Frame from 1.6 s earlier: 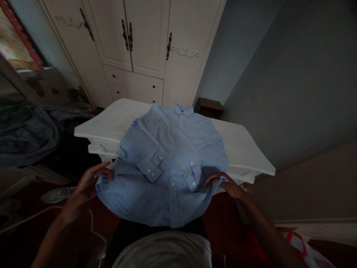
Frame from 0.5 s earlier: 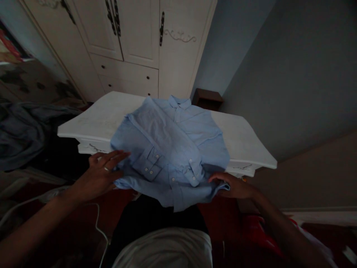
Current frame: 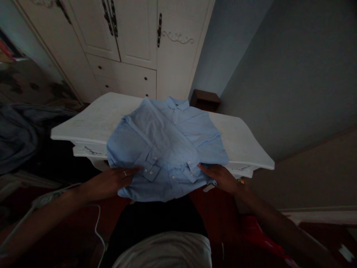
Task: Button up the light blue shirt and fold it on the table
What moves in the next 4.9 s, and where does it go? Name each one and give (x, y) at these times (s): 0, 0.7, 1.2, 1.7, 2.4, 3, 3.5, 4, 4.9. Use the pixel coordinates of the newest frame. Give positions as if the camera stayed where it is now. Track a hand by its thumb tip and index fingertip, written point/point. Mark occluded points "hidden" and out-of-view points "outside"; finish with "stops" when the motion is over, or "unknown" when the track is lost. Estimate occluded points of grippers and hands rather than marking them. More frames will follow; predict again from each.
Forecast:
light blue shirt: (167, 149) (167, 148) (167, 151) (169, 149) (179, 124) (175, 120) (172, 129) (172, 124) (173, 124)
left hand: (126, 183)/(133, 184) (125, 177)/(139, 171) (112, 175)/(135, 172) (99, 162)/(128, 153) (145, 101)/(149, 102) (156, 99)/(156, 100) unknown
right hand: (210, 177)/(198, 167) (204, 183)/(199, 174) (216, 185)/(206, 173) (230, 170)/(220, 162) (213, 112)/(212, 112) (197, 107)/(197, 109) (205, 103)/(205, 107) (200, 108)/(201, 100) (196, 102)/(195, 99)

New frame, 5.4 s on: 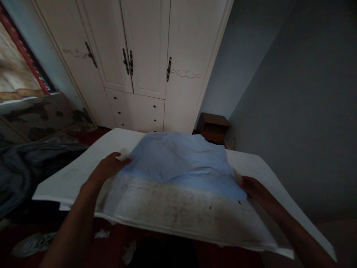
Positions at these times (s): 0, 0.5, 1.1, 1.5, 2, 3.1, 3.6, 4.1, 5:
light blue shirt: (180, 161) (177, 162) (174, 183) stops
right hand: (238, 180)/(239, 177) (240, 199)/(242, 199) (254, 225)/(249, 213) (242, 202)/(240, 198) (252, 212)/(248, 205) (233, 171)/(235, 174) (224, 160)/(226, 159) (226, 156)/(227, 152) (186, 150)/(188, 143)

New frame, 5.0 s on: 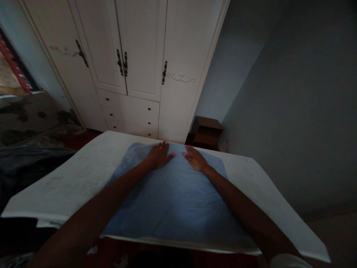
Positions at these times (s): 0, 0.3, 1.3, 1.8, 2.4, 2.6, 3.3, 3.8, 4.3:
left hand: (174, 154)/(168, 144) (163, 150)/(162, 144) (146, 149)/(144, 145) (185, 176)/(180, 165) (141, 189)/(131, 176) (133, 190)/(128, 180) (88, 243)/(75, 221) (80, 233)/(78, 219) (82, 227)/(72, 213)
right hand: (183, 154)/(185, 146) (185, 153)/(186, 147) (208, 161)/(208, 156) (182, 203)/(182, 174) (211, 227)/(210, 199) (216, 228)/(215, 202) (250, 225)/(248, 207) (260, 243)/(258, 238) (261, 239)/(261, 236)

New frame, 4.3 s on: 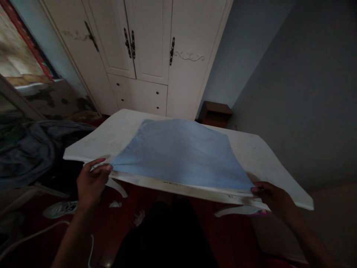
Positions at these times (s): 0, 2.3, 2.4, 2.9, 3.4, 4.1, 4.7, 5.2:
light blue shirt: (182, 154) (175, 157) (175, 157) (171, 156) (170, 156) (175, 155) (178, 157) (187, 159)
left hand: (114, 166)/(106, 159) (117, 165)/(116, 168) (119, 165)/(117, 169) (116, 163)/(117, 174) (116, 166)/(120, 172) (136, 165)/(134, 169) (144, 147)/(141, 144) (165, 147)/(162, 139)
right hand: (251, 187)/(253, 188) (172, 135)/(172, 138) (160, 127)/(157, 128) (145, 122)/(147, 119) (148, 117)/(147, 117) (172, 134)/(177, 130) (171, 135)/(175, 125) (181, 127)/(179, 123)

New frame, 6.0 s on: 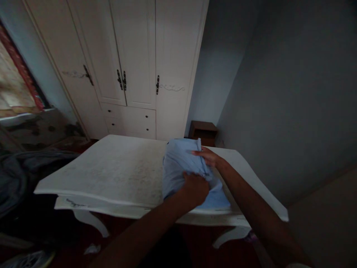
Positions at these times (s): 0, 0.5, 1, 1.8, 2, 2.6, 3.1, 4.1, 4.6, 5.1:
light blue shirt: (191, 170) (193, 174) (200, 170) (196, 175) (196, 175) (195, 178) (195, 178) (198, 175) (197, 174) (194, 181)
left hand: (204, 188)/(204, 181) (173, 190)/(181, 177) (186, 191)/(191, 187) (167, 198)/(187, 187) (164, 199)/(187, 186) (176, 196)/(185, 178) (190, 181)/(189, 165) (198, 205)/(200, 179) (202, 216)/(205, 188) (185, 146)/(183, 140)
right hand: (191, 153)/(191, 151) (189, 147)/(189, 145) (201, 146)/(202, 145) (212, 170)/(209, 162) (218, 181)/(213, 167) (212, 163)/(212, 158) (201, 151)/(202, 150) (200, 149)/(204, 152) (204, 148)/(207, 151) (206, 148)/(208, 148)

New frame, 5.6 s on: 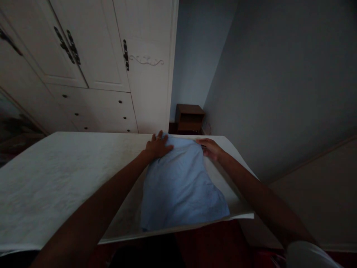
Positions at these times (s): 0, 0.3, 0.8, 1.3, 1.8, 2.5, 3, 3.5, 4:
left hand: (173, 146)/(167, 136) (173, 146)/(167, 135) (173, 146)/(167, 136) (182, 201)/(176, 177) (186, 249)/(183, 197) (187, 250)/(182, 197) (183, 237)/(179, 197) (175, 161)/(173, 149) (177, 159)/(174, 147)
right hand: (195, 142)/(198, 142) (200, 165)/(201, 157) (207, 162)/(208, 156) (154, 144)/(154, 134) (150, 141)/(152, 136) (161, 150)/(170, 140) (187, 156)/(190, 146) (194, 211)/(186, 186) (206, 229)/(201, 206)

